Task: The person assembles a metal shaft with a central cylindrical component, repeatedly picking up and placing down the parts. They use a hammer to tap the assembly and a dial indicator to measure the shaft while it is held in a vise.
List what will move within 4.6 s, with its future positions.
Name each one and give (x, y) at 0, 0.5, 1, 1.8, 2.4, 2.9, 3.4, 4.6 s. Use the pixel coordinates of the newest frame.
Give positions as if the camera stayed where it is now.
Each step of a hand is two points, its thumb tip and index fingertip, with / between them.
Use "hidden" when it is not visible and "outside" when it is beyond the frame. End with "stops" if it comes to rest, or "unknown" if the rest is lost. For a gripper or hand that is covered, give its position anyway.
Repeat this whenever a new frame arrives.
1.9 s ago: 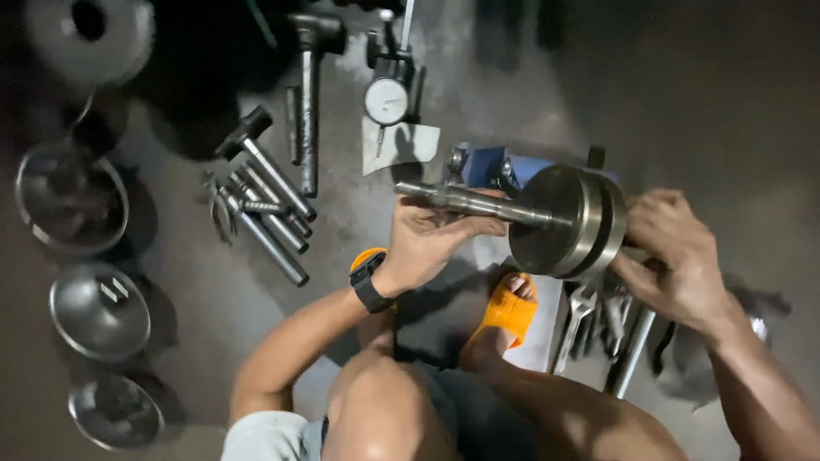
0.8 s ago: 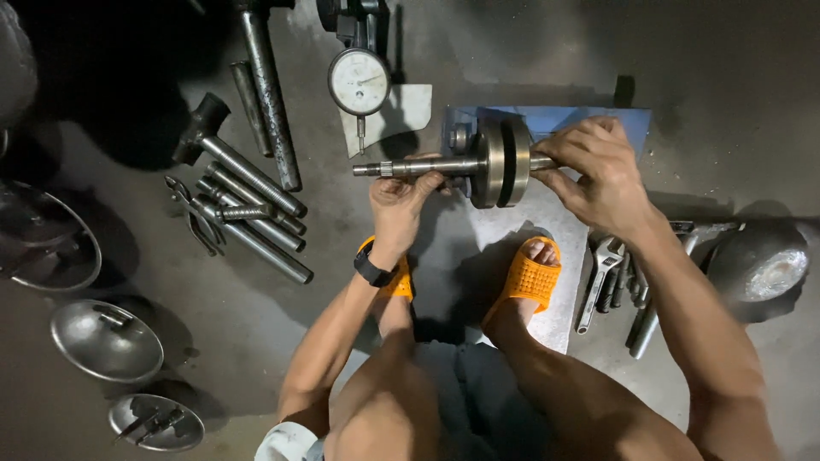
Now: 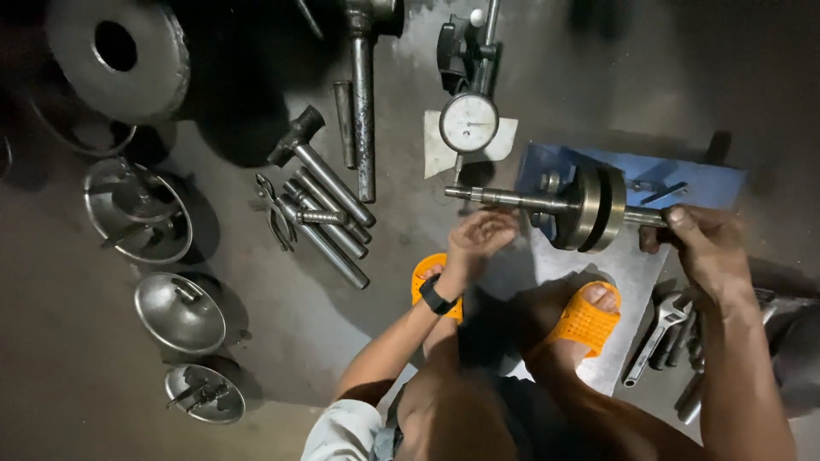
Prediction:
steel crankshaft with connecting rod: (592, 209) (594, 211) (594, 209) (592, 208) (591, 210) (586, 209) (695, 343) hidden
left hand: (514, 241)/(508, 218) (461, 262)/(486, 253) (495, 260)/(497, 253) (495, 256)/(498, 253) (492, 262)/(494, 252) (519, 204)/(522, 196) (589, 261)/(643, 274) (474, 77)/(488, 66)
right hand: (667, 208)/(673, 212) (659, 227)/(656, 217) (680, 218)/(687, 222) (642, 251)/(656, 192) (656, 236)/(660, 201) (652, 218)/(653, 213) (714, 295)/(657, 272) outside

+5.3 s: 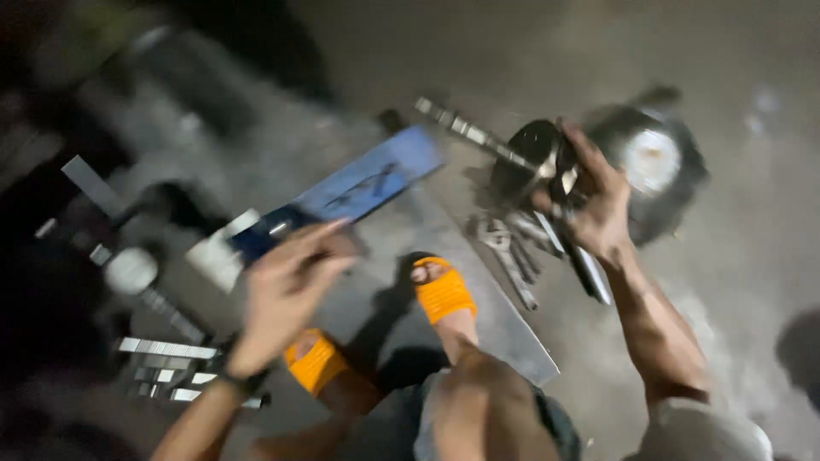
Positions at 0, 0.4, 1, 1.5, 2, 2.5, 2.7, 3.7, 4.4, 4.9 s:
steel crankshaft with connecting rod: (541, 169) (234, 279) (270, 260) (279, 254) (315, 238) (320, 236) (311, 239) (343, 227) (313, 239) (331, 230)
left hand: (352, 261)/(345, 219) (142, 340)/(128, 328) (234, 298)/(228, 282) (241, 285)/(241, 276) (286, 298)/(280, 283) (319, 311)/(315, 300) (320, 308)/(320, 295) (315, 310)/(315, 299) stops
right hand: (529, 199)/(568, 128) (336, 260)/(306, 237) (313, 246)/(300, 232) (316, 240)/(303, 231) (336, 201)/(358, 213) (350, 218)/(355, 212) (346, 229)/(341, 211) (373, 191)/(385, 197) (351, 233)/(333, 206) (355, 210)/(362, 203)

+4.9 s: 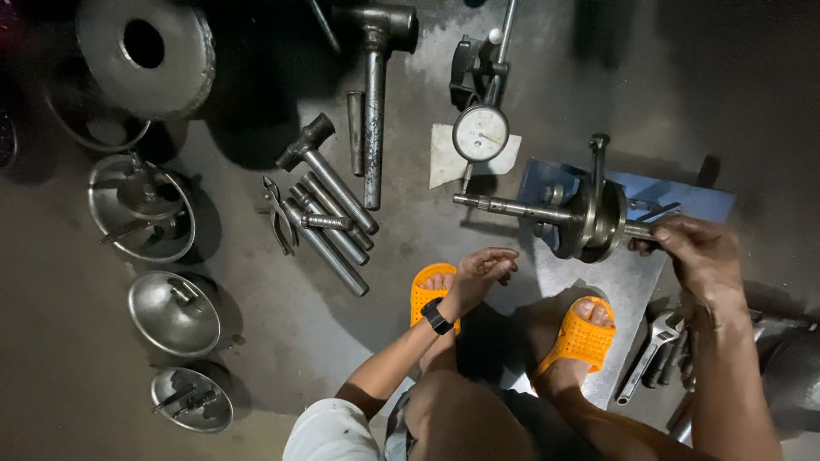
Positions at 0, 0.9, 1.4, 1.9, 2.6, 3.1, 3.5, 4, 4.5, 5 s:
steel crankshaft with connecting rod: (592, 220) (593, 222) (592, 220) (593, 219) (477, 301) (301, 330) (295, 308) (287, 317) (282, 324) (282, 324)
small steel-handled hammer: (332, 179) (332, 179) (332, 179) (332, 179) (332, 179) (332, 179) (332, 179) (332, 179) (332, 179) (337, 156)
short ridged metal punch: (327, 222) (327, 222) (327, 222) (327, 222) (327, 222) (327, 222) (327, 222) (327, 222) (316, 218) (327, 367)
left hand: (510, 267)/(517, 258) (507, 266)/(514, 258) (505, 265)/(514, 257) (511, 223)/(514, 225) (390, 318)/(411, 322) (278, 365)/(278, 352) (305, 311)/(307, 304) (288, 332)/(284, 323) (316, 358)/(316, 348) (311, 361)/(322, 363)
right hand: (652, 231)/(654, 227) (653, 236)/(657, 230) (655, 232)/(658, 226) (644, 231)/(643, 223) (575, 259)/(558, 236) (348, 275)/(353, 254) (311, 282)/(312, 274) (355, 340)/(360, 333) (310, 233)/(316, 224) (330, 161)/(335, 151)

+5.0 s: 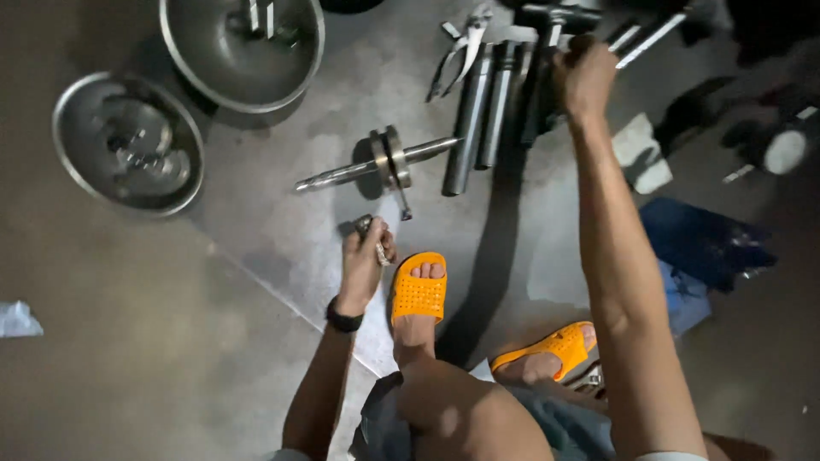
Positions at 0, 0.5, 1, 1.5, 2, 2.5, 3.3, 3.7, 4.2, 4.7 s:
steel crankshaft with connecting rod: (389, 159) (387, 164) (388, 166) (379, 167) (374, 171) (385, 166) (619, 246) outside outside (779, 272)
small steel-handled hammer: (548, 58) (583, 45) (486, 169) (530, 144) (575, 118) (557, 44) (549, 68) stops
short ridged metal punch: (375, 239) (355, 141) (392, 156) (403, 159) (397, 139) (426, 105) stops
left hand: (379, 222)/(387, 232) (373, 161)/(368, 137) (396, 164)/(386, 133) (402, 175)/(391, 148) (396, 158)/(387, 131) (364, 199)/(364, 195) (530, 207)/(522, 186) outside (772, 263)/(775, 253) (729, 240)/(738, 239)
right hand: (555, 56)/(561, 52) (568, 48)/(585, 39) (455, 202)/(472, 190) (522, 222)/(532, 176) (514, 159)/(538, 151) (525, 103)/(538, 70) (705, 307)/(702, 294) outside (802, 319)/(817, 312) (759, 290)/(773, 287)

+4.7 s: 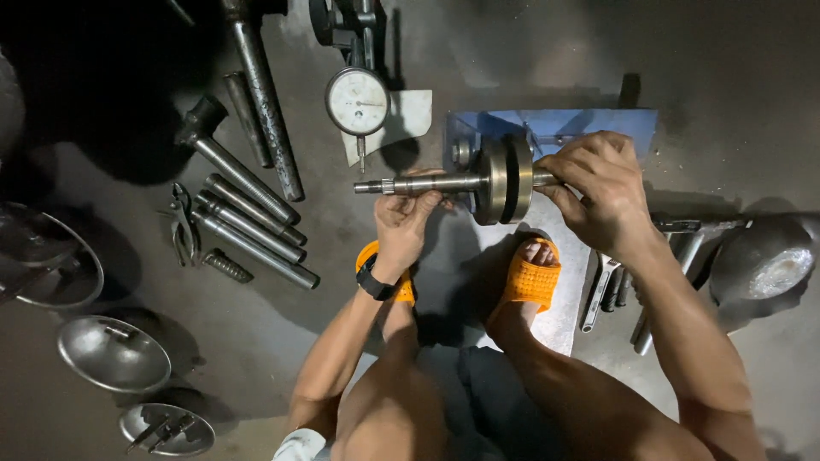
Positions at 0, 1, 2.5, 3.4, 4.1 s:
steel crankshaft with connecting rod: (502, 179) (510, 173) (510, 172) (508, 174) (645, 322)
left hand: (439, 189)/(445, 180) (440, 244)/(442, 230) (436, 244)/(424, 228) (434, 198)/(432, 194) (600, 274)/(612, 272)
right hand: (539, 178)/(543, 168) (573, 165)/(577, 175) (575, 181)/(577, 167) (566, 184)/(561, 159) (681, 347)/(619, 203)

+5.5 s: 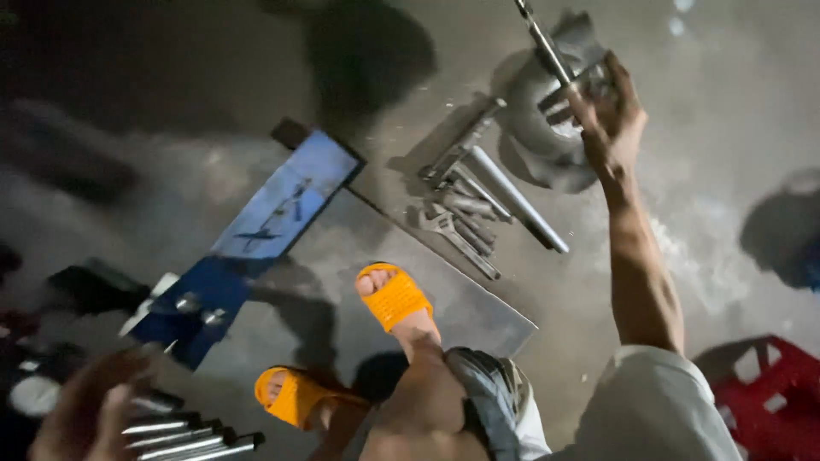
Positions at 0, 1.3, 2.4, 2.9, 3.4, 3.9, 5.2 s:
steel crankshaft with connecting rod: (579, 97) (183, 340) (248, 279) (216, 303) (256, 272) (216, 304) (232, 373)
left hand: (132, 379)/(131, 358) (175, 377)/(170, 374) (285, 352)/(269, 340) (270, 354)/(266, 341) (270, 351)/(266, 339) (246, 359)/(241, 344) (126, 391)/(168, 366)
right hand: (566, 95)/(598, 52) (212, 329)/(187, 310) (248, 256)/(271, 231) (242, 290)/(226, 268) (268, 250)/(281, 235) (244, 292)/(232, 274) (276, 402)/(240, 293)

